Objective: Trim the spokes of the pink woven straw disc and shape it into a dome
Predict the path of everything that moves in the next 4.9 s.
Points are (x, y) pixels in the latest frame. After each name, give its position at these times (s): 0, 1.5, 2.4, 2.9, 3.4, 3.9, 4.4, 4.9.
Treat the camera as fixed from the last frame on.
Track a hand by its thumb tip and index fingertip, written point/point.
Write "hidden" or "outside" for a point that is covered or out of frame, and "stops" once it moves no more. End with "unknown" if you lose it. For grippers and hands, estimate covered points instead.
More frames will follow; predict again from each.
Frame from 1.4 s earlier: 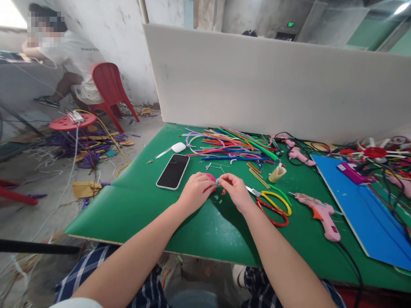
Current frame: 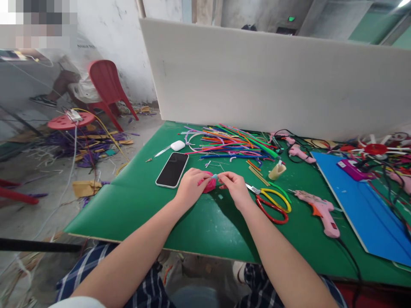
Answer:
right hand: (219, 175)/(216, 177) (215, 182)/(213, 184) stops

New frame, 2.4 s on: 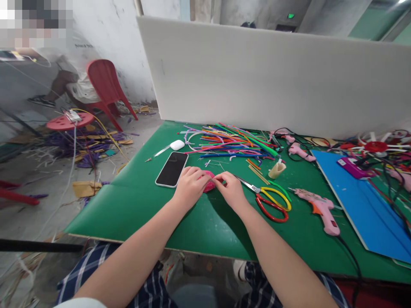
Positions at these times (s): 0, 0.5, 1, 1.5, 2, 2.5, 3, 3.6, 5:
small light blue strip: hidden hidden (213, 178) (213, 179) (213, 180) (214, 180) (214, 182) (212, 181) (224, 215)
left hand: (210, 180)/(211, 179) (211, 180)/(212, 180) (215, 178)/(213, 180) (213, 179)/(211, 181) (214, 182)/(210, 183) (215, 180)/(212, 182) (215, 183)/(211, 185) (214, 181)/(210, 183) (223, 219)/(230, 214)
right hand: (213, 180)/(212, 182) (215, 180)/(213, 182) (214, 177)/(215, 178) (213, 178)/(214, 178) (213, 180)/(214, 180) (214, 179)/(215, 180) (213, 182)/(214, 183) (227, 181)/(225, 182) (310, 209)/(320, 198)

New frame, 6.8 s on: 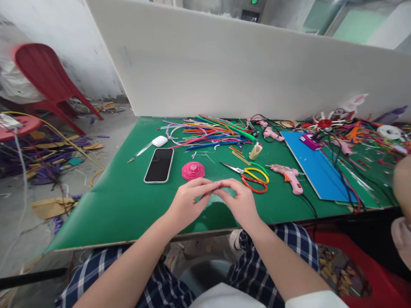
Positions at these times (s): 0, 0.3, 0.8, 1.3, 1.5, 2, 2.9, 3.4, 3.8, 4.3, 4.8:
small light blue strip: hidden (216, 190) (215, 186) (215, 189) (215, 188) (214, 188) (214, 188) (206, 168) (194, 163) (191, 166) (192, 167)
left hand: (211, 193)/(222, 186) (213, 191)/(218, 185) (215, 192)/(214, 183) (216, 189)/(215, 184) (215, 186)/(217, 184) (215, 189)/(214, 190) (215, 190)/(214, 187) (186, 168)/(185, 163) (192, 168)/(193, 166) (192, 166)/(193, 168) (192, 166)/(192, 170)
right hand: (215, 190)/(215, 187) (216, 193)/(214, 189) (217, 194)/(212, 191) (219, 192)/(213, 191) (219, 188)/(216, 191) (218, 185)/(217, 189) (215, 186)/(215, 189) (206, 166)/(207, 169) (195, 162)/(197, 164) (193, 164)/(193, 166) (193, 165)/(194, 167)

